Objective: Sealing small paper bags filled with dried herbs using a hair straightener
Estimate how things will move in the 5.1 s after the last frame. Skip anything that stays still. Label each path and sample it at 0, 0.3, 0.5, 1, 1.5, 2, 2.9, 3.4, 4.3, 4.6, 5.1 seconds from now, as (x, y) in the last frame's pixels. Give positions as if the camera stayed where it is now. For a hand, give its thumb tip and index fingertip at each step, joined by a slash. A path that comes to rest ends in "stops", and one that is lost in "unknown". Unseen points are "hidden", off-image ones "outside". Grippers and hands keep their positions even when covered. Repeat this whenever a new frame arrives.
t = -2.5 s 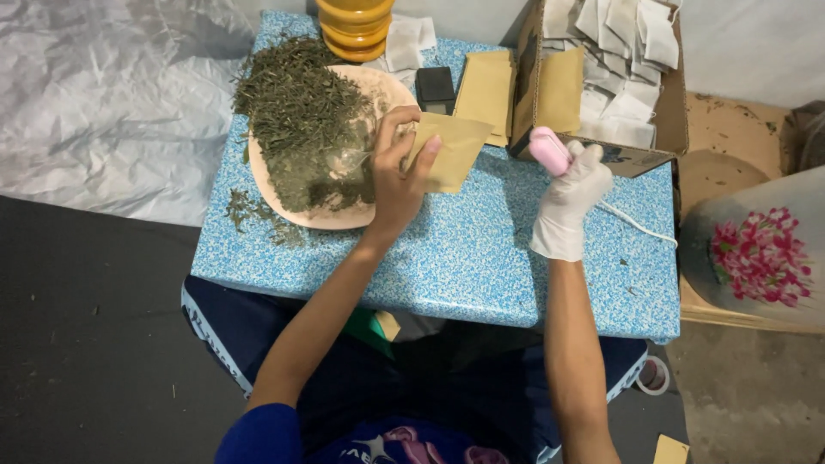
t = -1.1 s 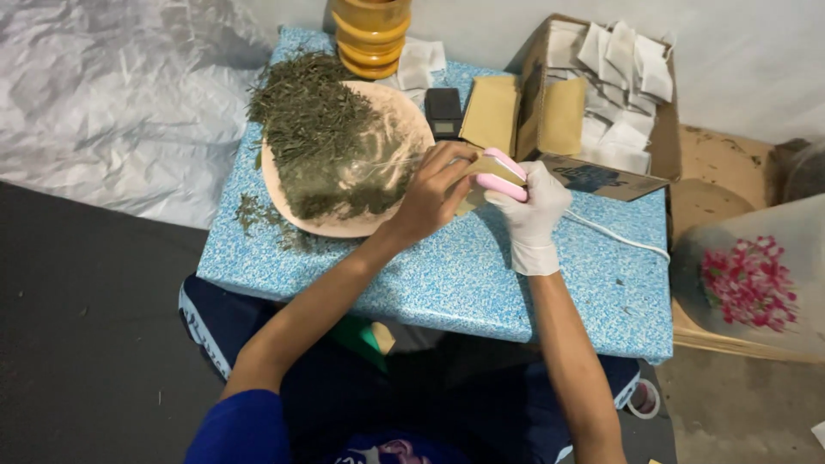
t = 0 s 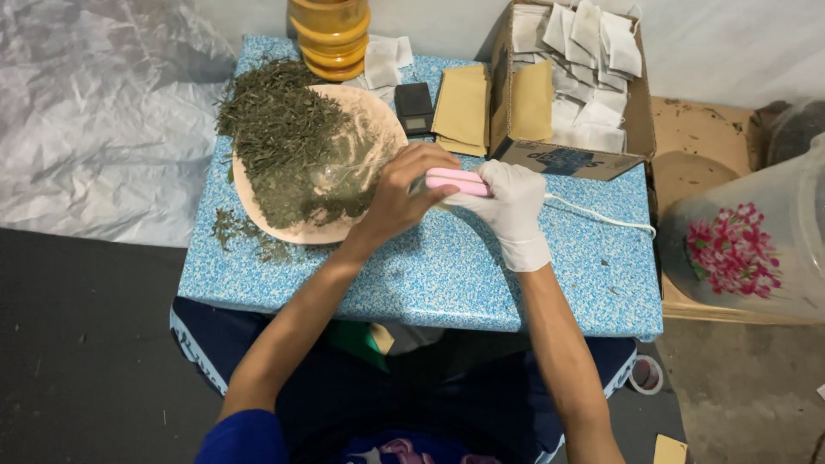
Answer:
pink hair straightener: (472, 184) (472, 183) (469, 183) (473, 184) (479, 178) (485, 176) (491, 171) (501, 167) (475, 222) (469, 226) (486, 224)
brown paper bag: (446, 201) (444, 201) (448, 200) (447, 202) (451, 196) (453, 194) (449, 183) (442, 174) (399, 149) (406, 151) (437, 173)
left hand: (457, 190)/(457, 172) (456, 184)/(459, 170) (460, 187)/(462, 173) (464, 194)/(466, 168) (459, 185)/(462, 181) (462, 180)/(460, 177) (456, 174)/(454, 172) (442, 163)/(439, 161) (396, 139)/(396, 138) (404, 140)/(404, 141) (441, 170)/(436, 167)
right hand: (443, 195)/(475, 182) (450, 195)/(478, 178) (480, 180)/(487, 180) (489, 174)/(492, 181) (498, 164)/(498, 173) (515, 161)/(498, 174) (524, 154)/(503, 172) (534, 151)/(514, 171) (472, 213)/(480, 210) (440, 232)/(456, 203) (456, 213)/(470, 196)

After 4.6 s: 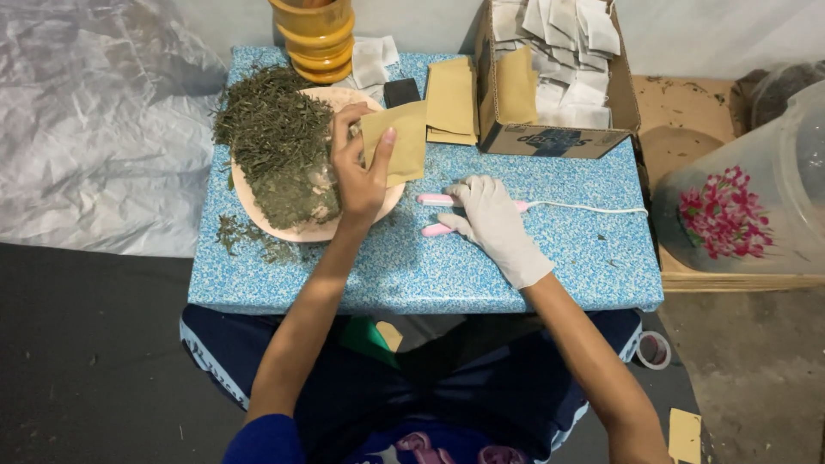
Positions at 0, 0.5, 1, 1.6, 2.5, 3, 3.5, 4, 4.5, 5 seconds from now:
brown paper bag: (396, 143) (428, 161) (514, 115) (523, 64) (517, 82) (516, 83) (522, 79) stops
left hand: (393, 132)/(393, 133) (431, 157)/(426, 156) (518, 110)/(486, 83) (531, 126)/(520, 80) (527, 125)/(515, 109) (526, 118)/(514, 111) (526, 120)/(516, 86) (503, 104)/(520, 86) (551, 110)/(577, 108) (568, 100)/(584, 96)
right hand: (436, 221)/(449, 191) (450, 200)/(462, 183) (520, 143)/(530, 134) (537, 90)/(535, 85) (529, 100)/(524, 104) (528, 100)/(528, 108) (559, 87)/(559, 86) (628, 91)/(618, 80) (619, 97)/(613, 90) (630, 94)/(624, 85)

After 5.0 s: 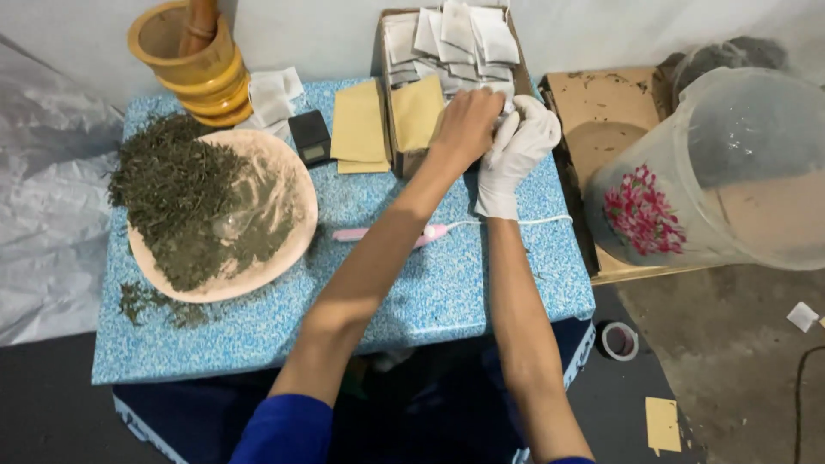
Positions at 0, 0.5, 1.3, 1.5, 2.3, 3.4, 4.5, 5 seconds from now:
white tea bag with string: (500, 103) (500, 102) (503, 93) (498, 104) (357, 202) (374, 204) (368, 213) (376, 205)
left hand: (478, 117)/(492, 112) (482, 118)/(483, 119) (520, 92)/(517, 74) (506, 101)/(508, 89) (366, 194)/(366, 157) (357, 193)/(353, 185) (353, 194)/(351, 191) (356, 196)/(350, 196)
right hand: (520, 114)/(516, 103) (516, 113)/(513, 102) (521, 111)/(545, 95) (517, 117)/(533, 94) (380, 189)/(369, 176) (404, 185)/(393, 185) (398, 194)/(393, 178) (408, 188)/(401, 174)

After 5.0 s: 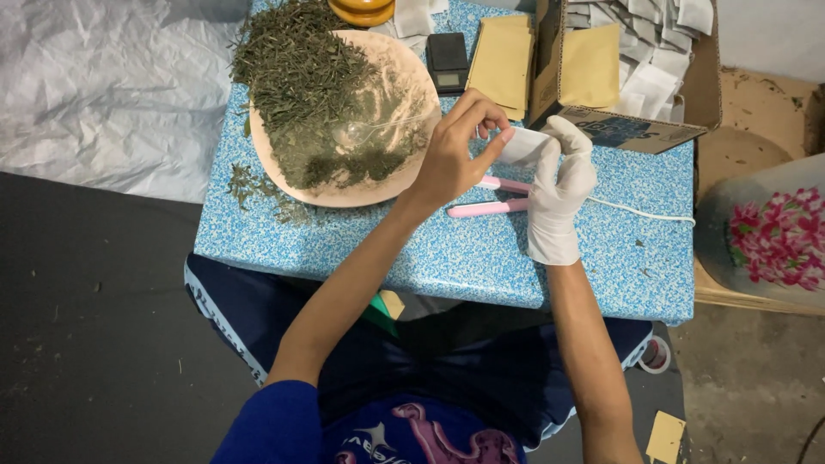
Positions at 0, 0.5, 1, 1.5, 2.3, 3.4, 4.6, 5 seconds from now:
pink hair straightener: (507, 197) (507, 197) (507, 197) (507, 197) (507, 197) (504, 196) (516, 131) (513, 127)
white tea bag with string: (523, 147) (521, 148) (528, 147) (530, 149) (528, 144) (503, 115) (504, 117) (490, 136)
left hand: (515, 131)/(508, 129) (514, 131)/(505, 132) (503, 118)/(488, 127) (496, 108)/(482, 136) (477, 103)/(480, 100) (499, 115)/(489, 112) (492, 119)/(496, 114) (478, 115)/(490, 114)
right hand: (556, 138)/(556, 120) (557, 138)/(554, 119) (568, 139)/(564, 126) (570, 137)/(565, 119) (565, 138)/(557, 123) (478, 222)/(497, 170) (492, 142)/(521, 108) (497, 142)/(523, 111)

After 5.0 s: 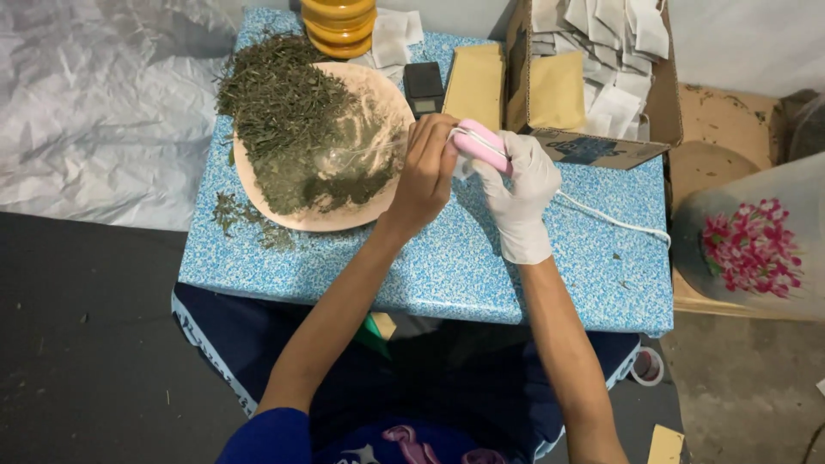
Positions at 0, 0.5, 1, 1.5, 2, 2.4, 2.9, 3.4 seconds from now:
pink hair straightener: (490, 151) (471, 163) (476, 157) (482, 169) (479, 173) (483, 170) (493, 161) (494, 158)
white tea bag with string: (464, 161) (444, 161) (444, 166) (448, 176) (448, 178) (450, 171) (462, 159) (470, 169)
left hand: (451, 142)/(464, 140) (475, 164)/(467, 149) (486, 167)/(471, 157) (496, 180)/(471, 167) (495, 182)/(464, 182) (489, 184)/(470, 173) (472, 170)/(452, 166) (473, 167)/(450, 165)
right hand: (472, 166)/(496, 136) (459, 185)/(478, 152) (494, 165)/(485, 141) (484, 178)/(496, 165) (486, 178)/(494, 166) (483, 172)/(504, 175) (520, 151)/(515, 164) (528, 148)/(517, 162)

